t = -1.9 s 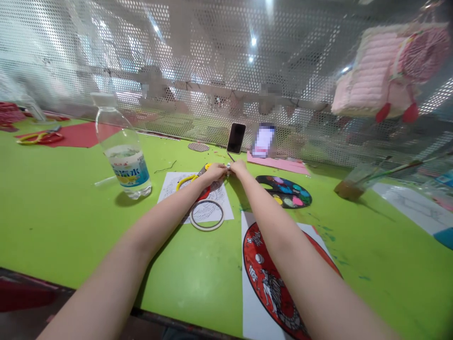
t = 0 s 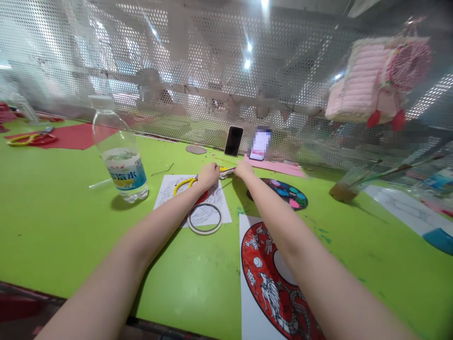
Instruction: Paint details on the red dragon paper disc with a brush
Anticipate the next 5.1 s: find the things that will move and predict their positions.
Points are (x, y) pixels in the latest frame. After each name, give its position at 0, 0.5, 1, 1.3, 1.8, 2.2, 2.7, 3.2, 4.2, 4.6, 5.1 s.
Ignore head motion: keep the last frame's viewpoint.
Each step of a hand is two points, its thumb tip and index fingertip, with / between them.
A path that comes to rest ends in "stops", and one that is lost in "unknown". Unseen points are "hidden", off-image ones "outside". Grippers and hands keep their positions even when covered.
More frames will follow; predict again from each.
purple-handled paintbrush: (231, 170) (229, 180) (230, 181) (251, 163) (321, 181) (407, 200) (433, 185) (424, 185) outside (384, 165) (368, 170)
left hand: (223, 170)/(218, 167) (224, 173)/(222, 169) (223, 175)/(221, 168) (221, 173)/(219, 167) (220, 172)/(217, 166) (218, 162)/(214, 156) (218, 171)/(216, 165) (216, 171)/(213, 165) (220, 173)/(218, 167) (221, 172)/(218, 170) (227, 172)/(220, 171)
right hand: (230, 170)/(235, 168) (229, 175)/(233, 173) (230, 172)/(234, 170) (244, 163)/(247, 164) (298, 167)/(294, 173) (361, 169)/(336, 178) (384, 159)/(359, 168) (375, 147)/(358, 168) (445, 117)/(419, 134) (388, 140)/(384, 147) (367, 158)/(368, 161)

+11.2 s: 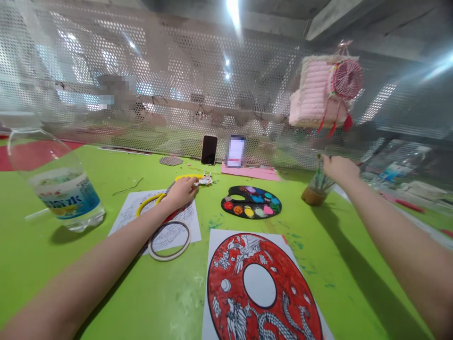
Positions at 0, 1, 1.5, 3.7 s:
purple-handled paintbrush: (331, 178) (341, 175) hidden (338, 175)
right hand: (318, 164)/(326, 162) (338, 165)/(343, 175) unknown

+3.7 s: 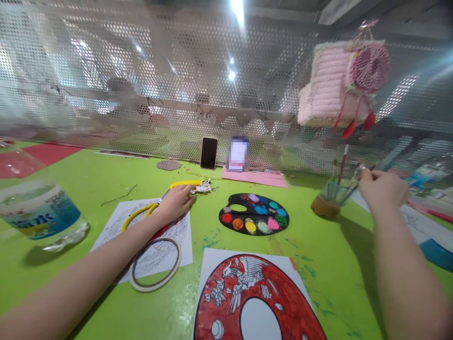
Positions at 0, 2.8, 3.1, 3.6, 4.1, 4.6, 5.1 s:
purple-handled paintbrush: (357, 182) hidden (351, 175) (386, 165) (409, 164) (432, 159) (423, 162)

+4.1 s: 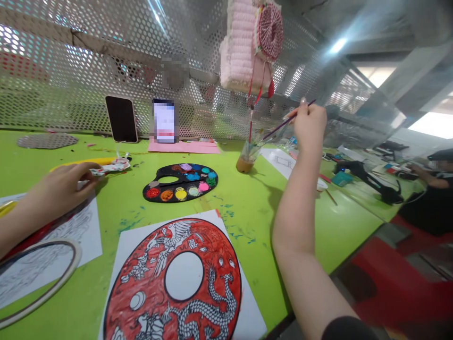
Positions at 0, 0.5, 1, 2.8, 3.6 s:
purple-handled paintbrush: (283, 124) (291, 118) (289, 121) (259, 141) (258, 139)
left hand: (105, 179)/(100, 178) (105, 179)/(100, 178) (106, 178)/(100, 178) (106, 180)/(101, 172) (148, 142)/(145, 131)
right hand: (303, 102)/(285, 118) (316, 92)/(293, 111) (314, 98)/(295, 111) (262, 125)/(262, 132) (255, 127)/(257, 134)

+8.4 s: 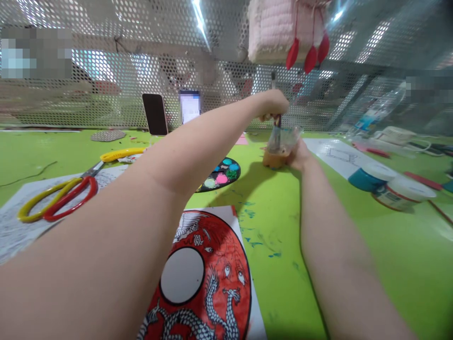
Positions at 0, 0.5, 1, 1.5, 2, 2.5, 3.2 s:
purple-handled paintbrush: hidden (285, 130) (303, 102) (294, 106) (293, 113) (293, 98) (267, 101)
right hand: (296, 128)/(272, 138) (298, 126)/(272, 135) (286, 125)/(270, 132) (289, 127)/(271, 135) (287, 128)/(272, 136) (298, 126)/(271, 136) (282, 135)/(275, 134)

